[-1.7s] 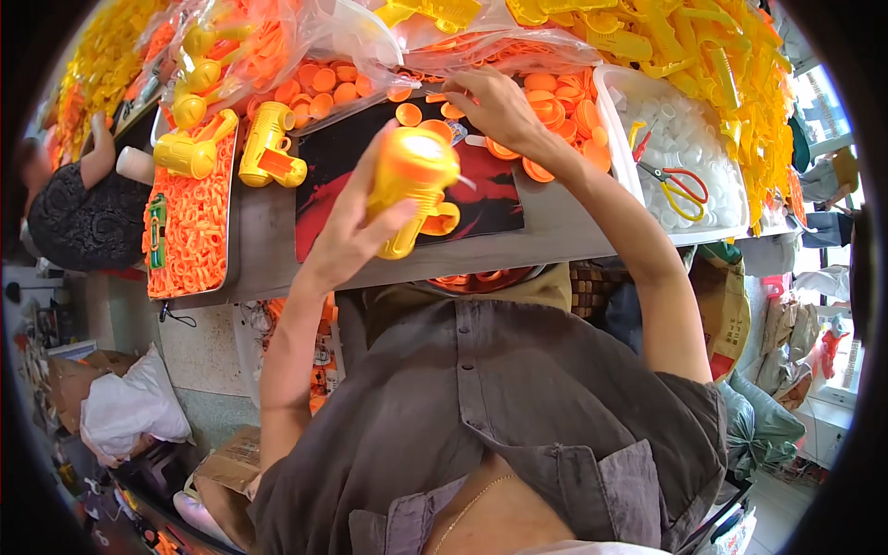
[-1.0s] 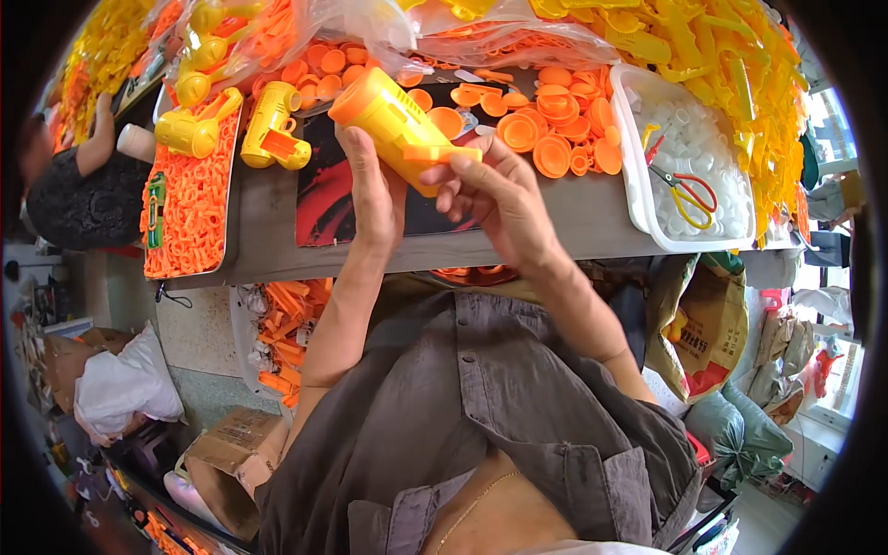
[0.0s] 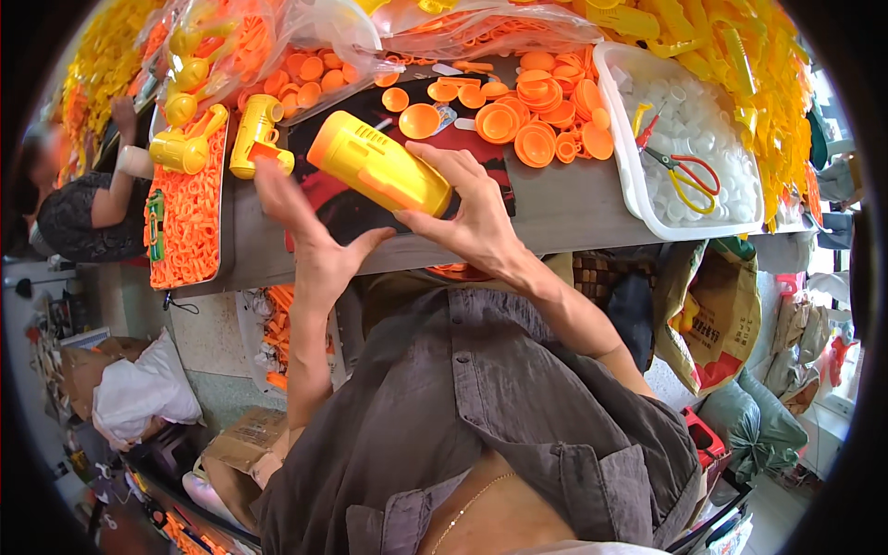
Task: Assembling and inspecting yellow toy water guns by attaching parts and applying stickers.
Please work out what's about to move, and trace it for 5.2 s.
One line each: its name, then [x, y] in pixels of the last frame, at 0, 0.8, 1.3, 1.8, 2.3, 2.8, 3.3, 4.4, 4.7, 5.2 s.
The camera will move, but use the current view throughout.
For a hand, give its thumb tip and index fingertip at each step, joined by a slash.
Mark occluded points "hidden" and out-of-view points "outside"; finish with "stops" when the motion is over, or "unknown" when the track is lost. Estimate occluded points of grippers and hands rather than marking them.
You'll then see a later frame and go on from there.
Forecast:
yellow toy water gun: [380, 165] [383, 190] [434, 195] [467, 219] [327, 203] [352, 189] [386, 208] [346, 220] [329, 242] [378, 193]
large orange dome cap: [419, 121] [422, 148] [455, 179] [464, 206] hidden hidden hidden hidden hidden hidden
small orange cap: [395, 99] [395, 99] [395, 99] [395, 99] [400, 97] [413, 134] [463, 163] hidden hidden hidden
left hand: [375, 201]/[307, 150] [413, 209]/[377, 160] [462, 211]/[436, 142] [486, 238]/[478, 171] [345, 219]/[282, 183] [369, 202]/[311, 159] [391, 211]/[357, 162] [330, 199]/[301, 177] [310, 226]/[288, 203] [374, 177]/[329, 142]
right hand: [397, 221]/[409, 145] [431, 107]/[418, 119] [458, 130]/[451, 130] [444, 164]/[445, 173] [398, 101]/[411, 83] [417, 130]/[394, 128] [437, 92]/[377, 128] [429, 67]/[430, 59] [443, 35]/[439, 25] [446, 123]/[426, 98]

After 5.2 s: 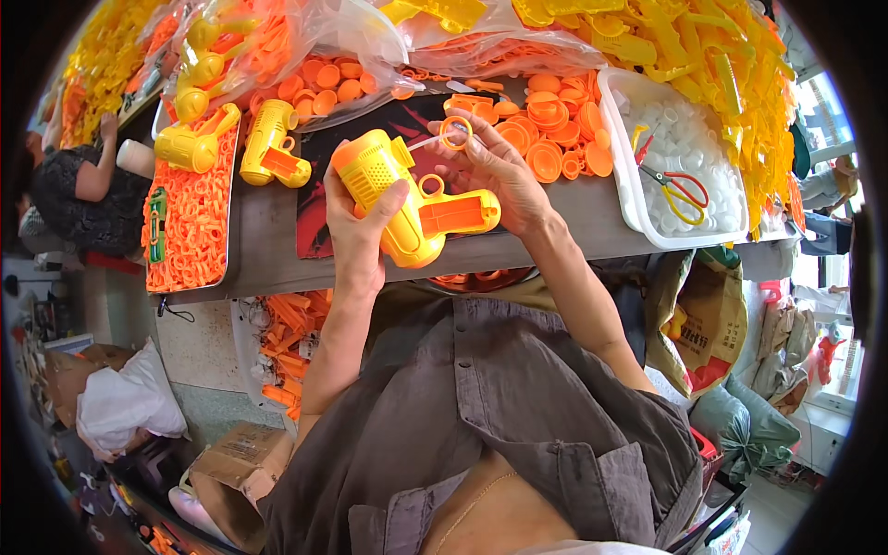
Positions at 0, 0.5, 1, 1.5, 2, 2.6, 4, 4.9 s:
yellow toy water gun: [402, 201] [419, 189] [424, 176] [428, 174] [428, 179] [407, 211] [409, 197] [424, 190]
small orange ring: [455, 132] [450, 154] hidden hidden hidden hidden hidden hidden
orange oval loop: hidden hidden hidden hidden hidden [501, 101] [412, 179] [411, 184]
left hand: [402, 185]/[353, 149] [436, 187]/[378, 126] [457, 183]/[391, 114] [458, 186]/[405, 123] [460, 183]/[394, 135] [463, 207]/[460, 128] [403, 194]/[391, 159] [393, 188]/[387, 173]
right hand: [472, 138]/[450, 113] [447, 177]/[444, 137] [450, 189]/[441, 155] [460, 171]/[439, 143] [455, 185]/[434, 152] [506, 103]/[505, 97] [418, 169]/[423, 161] [469, 133]/[473, 122]

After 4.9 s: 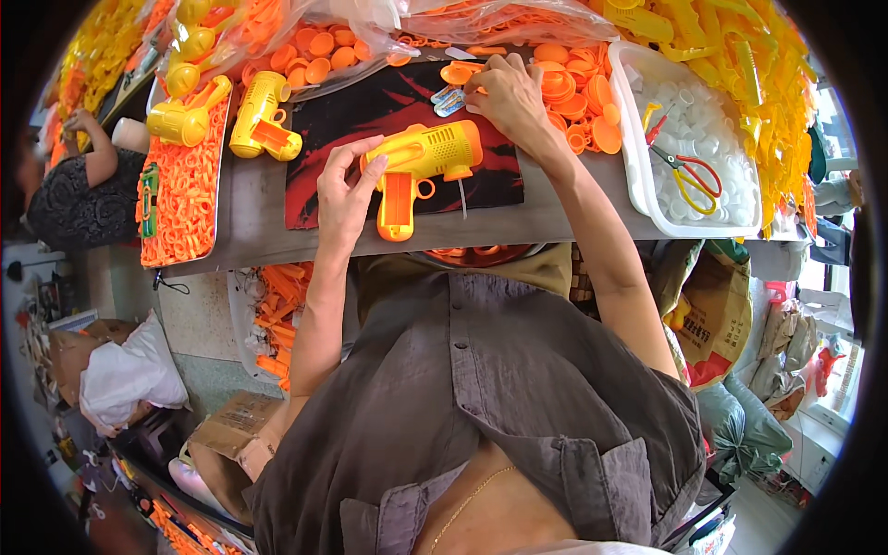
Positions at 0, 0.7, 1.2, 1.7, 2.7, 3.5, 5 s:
blue oval sticker: [451, 105] [451, 105] [451, 105] [450, 134] [420, 143] [410, 149] hidden
left hand: [383, 158]/[378, 142] [380, 162]/[373, 146] [398, 153]/[387, 133] [406, 157]/[400, 136] [409, 159]/[401, 142] [413, 164]/[403, 147] [417, 184]/[409, 129]
right hand: [467, 102]/[471, 90] [461, 99]/[458, 85] [474, 79]/[478, 73] [462, 126]/[478, 123] [443, 145]/[448, 126] [427, 144]/[423, 119] [500, 34]/[504, 31]

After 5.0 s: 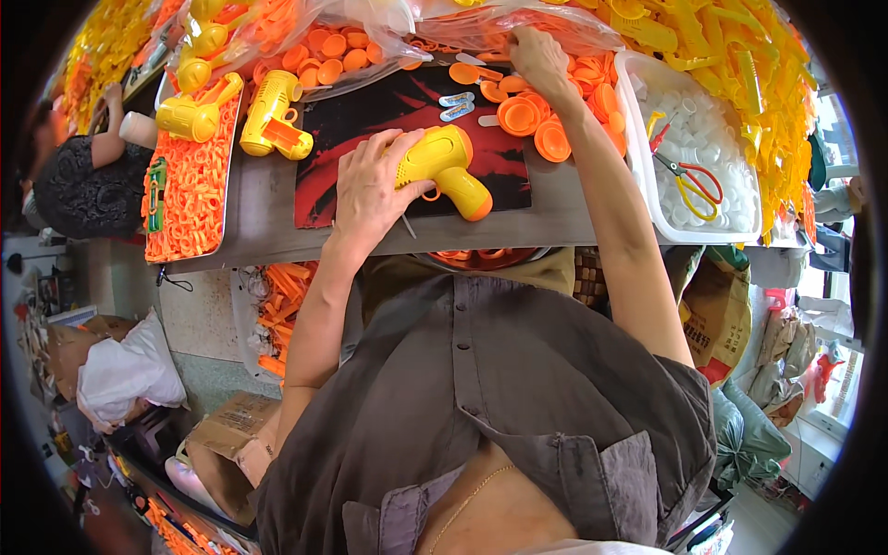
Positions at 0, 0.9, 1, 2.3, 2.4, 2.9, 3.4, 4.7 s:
yellow toy water gun: [436, 162] [432, 168] [432, 167] [395, 169] [413, 162] [439, 156] stops
small orange cap: [479, 210] [487, 207] [487, 208] [448, 207] [465, 201] [482, 199] stops
orange oval loop: hidden [425, 145] [425, 146] [393, 155] [411, 147] [436, 141] [439, 144] hidden
blue oval sticker: [455, 99] [455, 99] [455, 99] [455, 87] [455, 86] [479, 121] [440, 138] [436, 139]
left hand: [425, 187]/[418, 133] [413, 144]/[409, 130] [419, 148]/[411, 132] [380, 162]/[370, 142] [397, 157]/[385, 135] [424, 153]/[417, 135] stops
right hand: [507, 41]/[512, 38] [430, 144]/[439, 136] [429, 145]/[438, 136] [449, 93]/[441, 90] [450, 82]/[446, 75] [495, 112]/[505, 122] [456, 128]/[471, 132] [442, 150]/[434, 124]

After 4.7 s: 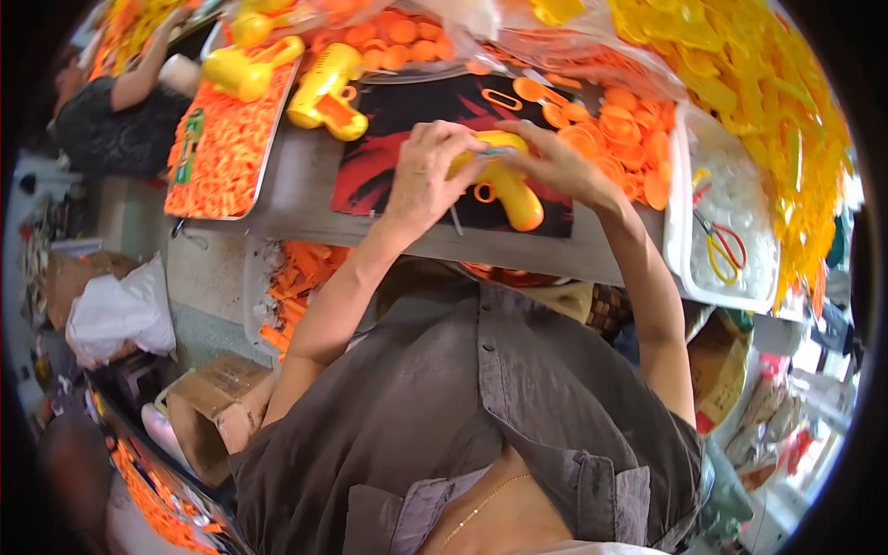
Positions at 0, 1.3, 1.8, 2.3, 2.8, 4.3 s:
yellow toy water gun: [325, 93] [368, 105] [392, 145] [407, 165] [411, 152] [440, 154]
left hand: [476, 162]/[476, 146] [394, 121]/[354, 65] [415, 169]/[382, 111] [434, 191]/[401, 132] [443, 177]/[403, 121] [462, 186]/[423, 129]
right hand: [496, 162]/[492, 133] [619, 234]/[624, 221] [631, 190]/[631, 180] [616, 189]/[622, 176] [560, 291]/[553, 285] [492, 258]/[488, 244]

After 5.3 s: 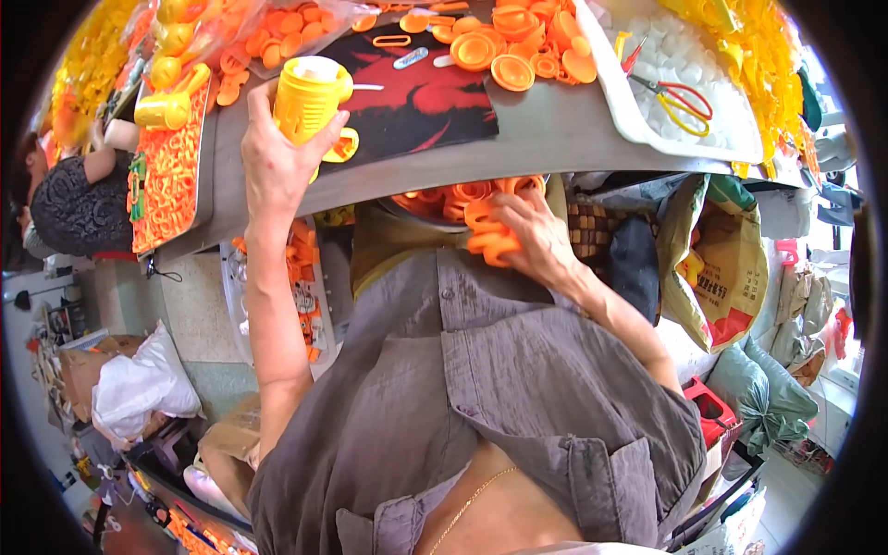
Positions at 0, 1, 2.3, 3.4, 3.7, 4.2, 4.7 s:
yellow toy water gun: [312, 104] [317, 106] [332, 88] [402, 69] [399, 67] [425, 119] [398, 104]
bunch of orange nozzle rings: [493, 233] [493, 6] [499, 1] stops
orange nozzle ring: hidden hidden [429, 108] [426, 41] [428, 43] [463, 103] [428, 87]
left hand: [345, 113]/[288, 84] [344, 120]/[292, 85] [357, 106]/[317, 57] [422, 99]/[404, 40] [420, 100]/[405, 37] [432, 154]/[450, 71] [411, 138]/[395, 47]
right hand: [506, 253]/[492, 212] [502, 16]/outside [441, 114]/[415, 86] [414, 33]/[419, 24] [423, 41]/[422, 25] [421, 48]/[403, 60] [381, 32]/[379, 51]

